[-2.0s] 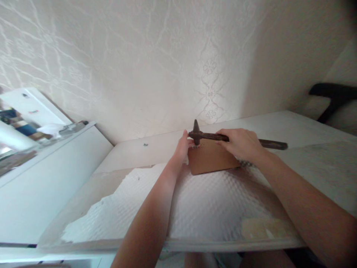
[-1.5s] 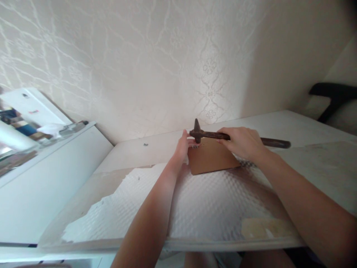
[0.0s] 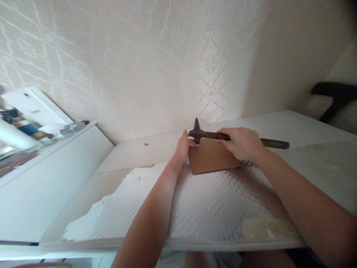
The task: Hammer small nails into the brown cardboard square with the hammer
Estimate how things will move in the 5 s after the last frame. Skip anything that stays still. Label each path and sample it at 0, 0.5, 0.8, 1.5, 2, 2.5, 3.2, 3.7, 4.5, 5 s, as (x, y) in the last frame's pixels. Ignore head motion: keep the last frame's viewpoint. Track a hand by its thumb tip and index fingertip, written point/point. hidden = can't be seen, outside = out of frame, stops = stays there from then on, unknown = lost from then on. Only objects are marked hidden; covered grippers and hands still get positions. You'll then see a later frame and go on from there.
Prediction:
hammer with dark wooden handle: (223, 136) (222, 136) (222, 137) (222, 137) (229, 134) (239, 133) stops
left hand: (185, 129)/(196, 136) (186, 128)/(196, 136) (186, 128)/(196, 136) (185, 128)/(196, 136) (185, 129)/(196, 136) (185, 129)/(196, 136) (159, 142)/(155, 141) (161, 143)/(153, 142) (158, 144)/(161, 142) (163, 141)/(166, 139)
right hand: (220, 139)/(217, 135) (219, 139)/(217, 136) (220, 140)/(217, 136) (220, 140)/(217, 136) (224, 136)/(229, 131) (236, 135)/(242, 135) (234, 132)/(238, 129) (231, 133)/(233, 132) (229, 134)/(231, 134) (228, 134)/(228, 133)

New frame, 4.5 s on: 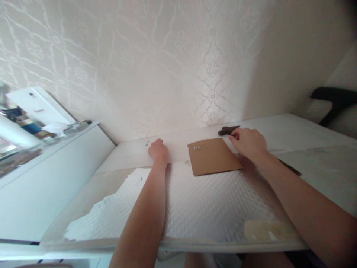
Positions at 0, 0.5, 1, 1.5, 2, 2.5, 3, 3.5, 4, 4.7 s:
hammer with dark wooden handle: (240, 138) (240, 138) (240, 138) (240, 138) (240, 138) (240, 138) (240, 138) (239, 133) (228, 133) (230, 132)
small metal nail: hidden (168, 140) (182, 138) (193, 138) (201, 144) (201, 145) stops
left hand: (160, 145)/(162, 143) (165, 142)/(168, 140) (183, 136)/(182, 135) (195, 141)/(194, 138) (201, 146)/(202, 143) (200, 147)/(202, 144) (199, 148)/(202, 145) (200, 148)/(202, 144) (201, 149)/(201, 142) (204, 146)/(201, 140)
right hand: (230, 136)/(232, 136) (229, 136)/(230, 136) (228, 136)/(228, 136) (227, 137)/(226, 136) (228, 137)/(228, 136) (232, 137)/(234, 135) (237, 142)/(240, 136) (239, 135)/(238, 129) (226, 136)/(218, 128) (229, 135)/(219, 130)

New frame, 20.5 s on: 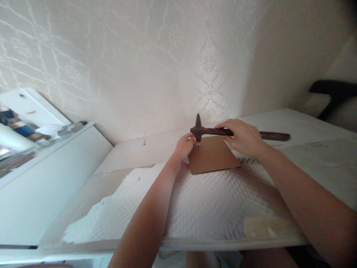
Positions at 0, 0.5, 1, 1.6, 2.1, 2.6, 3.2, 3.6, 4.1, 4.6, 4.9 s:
hammer with dark wooden handle: (225, 132) (224, 133) (234, 132) (234, 133) (245, 140) (245, 140) (245, 140) (245, 140) (245, 140) (243, 139) (240, 136)
small metal nail: hidden hidden hidden hidden hidden hidden (143, 143) (143, 145) (189, 134) (194, 140) (199, 144)
left hand: (194, 139)/(198, 139) (193, 139)/(198, 139) (194, 138)/(197, 137) (193, 138)/(197, 137) (189, 137)/(190, 136) (146, 143)/(144, 140) (143, 146)/(142, 146) (143, 145)/(141, 147) (189, 133)/(188, 134) (193, 139)/(195, 140) (200, 144)/(201, 144)
right hand: (226, 135)/(214, 130) (225, 136)/(215, 132) (232, 134)/(228, 125) (226, 133)/(226, 126) (210, 144)/(207, 139) (209, 143)/(205, 140) (209, 140)/(205, 140) (208, 141)/(204, 140) (207, 144)/(204, 140) (227, 131)/(224, 127) (234, 138)/(245, 131)

